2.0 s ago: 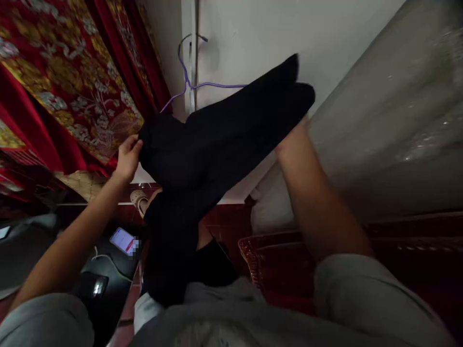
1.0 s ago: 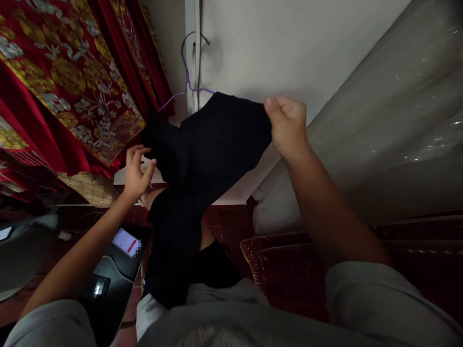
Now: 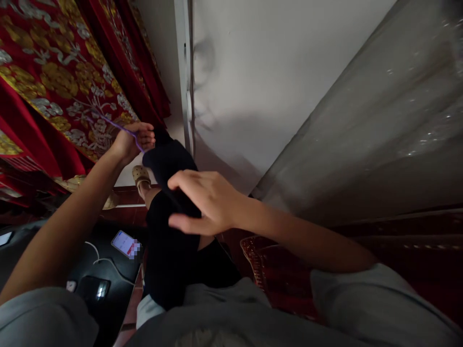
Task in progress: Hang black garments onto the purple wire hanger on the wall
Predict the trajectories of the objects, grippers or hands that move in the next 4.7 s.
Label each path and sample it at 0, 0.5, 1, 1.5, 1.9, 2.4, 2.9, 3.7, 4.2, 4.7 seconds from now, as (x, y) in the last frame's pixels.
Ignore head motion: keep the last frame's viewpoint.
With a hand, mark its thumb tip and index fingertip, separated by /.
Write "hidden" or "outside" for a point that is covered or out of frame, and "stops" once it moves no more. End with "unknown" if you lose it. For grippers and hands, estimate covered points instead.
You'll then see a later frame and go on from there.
black zippered garment: (170, 193) (171, 205) (174, 169) (191, 176) (187, 175) (185, 165) (184, 171) (188, 184) (184, 177) (180, 175)
purple wire hanger: (151, 129) (133, 192) (220, 53) (204, 80) (194, 96) stops
right hand: (171, 216)/(170, 198) (196, 153)/(198, 153) (298, 85)/(284, 100) unknown

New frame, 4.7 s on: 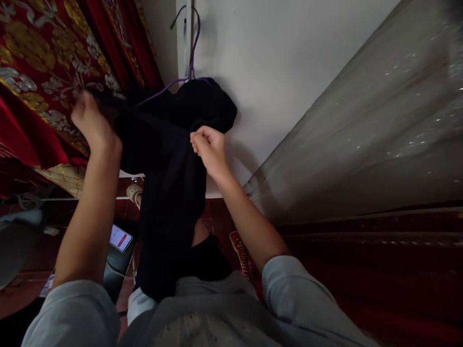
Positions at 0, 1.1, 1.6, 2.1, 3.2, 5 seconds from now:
black zippered garment: (172, 169) (179, 208) (178, 211) (170, 192) (182, 166) (168, 173)
purple wire hanger: (190, 78) (190, 78) (190, 78) (190, 78) (190, 78) (141, 78)
left hand: (88, 97)/(105, 113) (200, 181)/(190, 184) (192, 191)/(188, 183) (150, 168)/(146, 168) (156, 102)/(160, 102) (148, 96)/(157, 101)
right hand: (188, 136)/(192, 147) (201, 158)/(207, 161) (194, 162)/(193, 157) (196, 127)/(193, 126) (253, 123)/(249, 117) (205, 183)/(202, 178)

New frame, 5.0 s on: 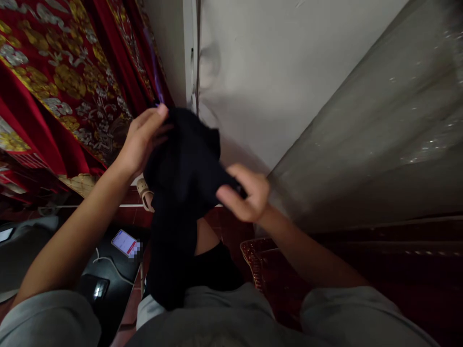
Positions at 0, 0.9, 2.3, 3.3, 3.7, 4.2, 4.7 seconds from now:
black zippered garment: (181, 178) (192, 161) (195, 155) (186, 164) (184, 163) (183, 166) (195, 179)
purple wire hanger: (160, 96) (181, 86) (201, 91) (197, 97) stops
left hand: (164, 111)/(171, 114) (161, 143)/(156, 127) (208, 169)/(199, 168) (205, 195)/(202, 199) (209, 205)/(205, 196) (214, 203)/(217, 199) (206, 122)/(203, 125)
right hand: (216, 187)/(212, 183) (251, 101)/(251, 109) (282, 106)/(274, 117) (209, 204)/(211, 206) (210, 201)/(210, 209) (194, 114)/(194, 125) (205, 117)/(210, 133)

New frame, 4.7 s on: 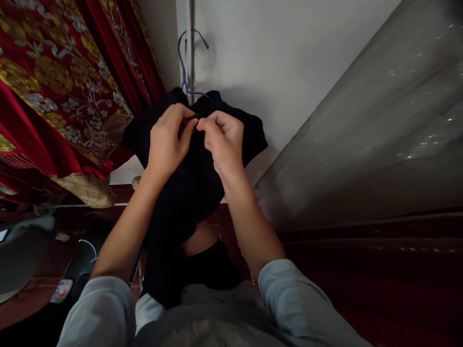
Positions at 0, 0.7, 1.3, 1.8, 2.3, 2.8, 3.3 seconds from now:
black zippered garment: (190, 178) (180, 166) (186, 172) (205, 167) (206, 176) (194, 202) (187, 213)
left hand: (199, 119)/(196, 122) (111, 102)/(117, 111) (146, 151)/(150, 156) (184, 184)/(185, 178) (203, 197)/(204, 200) (182, 174)/(183, 187) (183, 162)/(195, 167)
right hand: (198, 114)/(204, 131) (209, 156)/(212, 164) (214, 180)/(216, 188) (218, 187)/(221, 196) (211, 187)/(214, 197) (217, 181)/(215, 179) (187, 191)/(183, 182)

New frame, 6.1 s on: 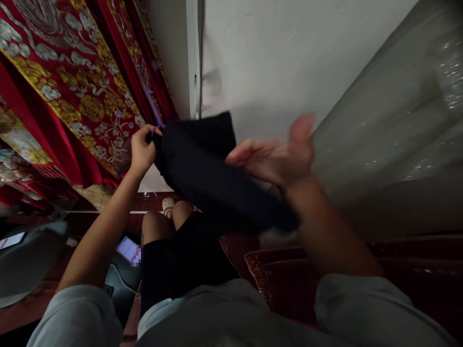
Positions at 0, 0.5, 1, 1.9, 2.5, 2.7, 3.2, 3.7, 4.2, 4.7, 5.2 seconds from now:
black zippered garment: (206, 173) (167, 225) (197, 163) (176, 191) (161, 198) (171, 182) (189, 173) (195, 173) (199, 175) (200, 173) (216, 172)
purple wire hanger: (156, 114) (174, 174) (216, 89) (207, 115) stops
left hand: (159, 140)/(162, 136) (210, 171)/(213, 145) (175, 192)/(179, 188) (156, 248)/(148, 232) (135, 253)/(137, 238) (138, 219)/(119, 214) (191, 218)/(193, 210) (200, 212)/(203, 211) (211, 223)/(215, 220) (204, 218)/(203, 223) (220, 227)/(219, 229)
right hand: (277, 119)/(222, 142) (203, 174)/(201, 160) (239, 141)/(250, 122) (207, 221)/(211, 224) (217, 222)/(216, 225) (202, 213)/(205, 215) (191, 214)/(191, 203) (200, 210)/(209, 207) (211, 215)/(214, 221) (202, 208)/(206, 218) (220, 121)/(220, 140)

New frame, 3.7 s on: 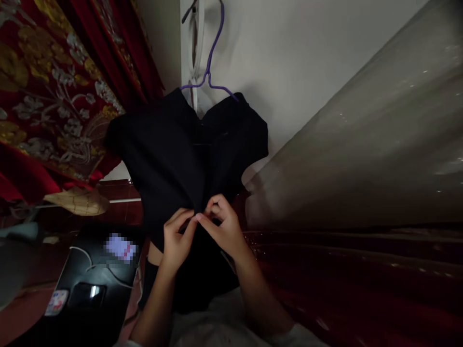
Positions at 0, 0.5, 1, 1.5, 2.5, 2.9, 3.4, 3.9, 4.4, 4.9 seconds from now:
black zippered garment: (188, 169) (194, 172) (197, 170) (219, 172) (219, 169) (215, 170) (229, 167) (235, 164) (211, 209) (225, 196)
left hand: (198, 218)/(201, 216) (212, 232)/(216, 227) (203, 226)/(202, 231) (221, 233)/(220, 237) (143, 88)/(146, 90) (141, 152)/(142, 155) (163, 119)/(153, 114) unknown
right hand: (197, 215)/(208, 211) (211, 222)/(214, 227) (203, 220)/(208, 230) (232, 95)/(230, 127) (216, 164)/(224, 176) (215, 201)/(221, 213) (210, 206)/(218, 218) (214, 194)/(219, 205) (213, 204)/(227, 176) (219, 176)/(228, 164)

